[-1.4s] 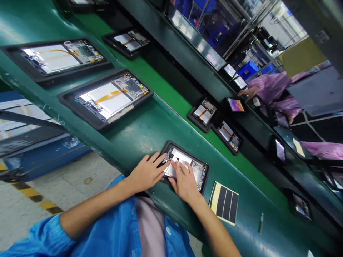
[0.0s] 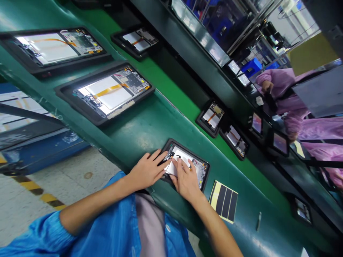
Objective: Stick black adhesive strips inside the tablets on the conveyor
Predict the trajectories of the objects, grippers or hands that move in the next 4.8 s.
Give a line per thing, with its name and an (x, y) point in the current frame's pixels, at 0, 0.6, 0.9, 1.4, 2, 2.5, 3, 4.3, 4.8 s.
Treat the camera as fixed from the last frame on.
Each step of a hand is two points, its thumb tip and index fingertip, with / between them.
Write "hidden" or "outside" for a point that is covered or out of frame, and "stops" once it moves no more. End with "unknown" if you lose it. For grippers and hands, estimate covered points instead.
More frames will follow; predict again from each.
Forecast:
left hand: (165, 169)/(171, 160) (165, 169)/(172, 159) (165, 169)/(172, 159) (165, 169)/(171, 160) (163, 169)/(170, 161) (165, 153)/(171, 141) (166, 155)/(173, 141) (171, 158)/(176, 140) (170, 150)/(173, 135)
right hand: (172, 174)/(178, 159) (171, 174)/(174, 159) (170, 174)/(175, 160) (171, 174)/(176, 159) (173, 175)/(181, 159) (172, 176)/(179, 160) (171, 177)/(178, 160) (174, 176)/(180, 160) (180, 173)/(179, 165)

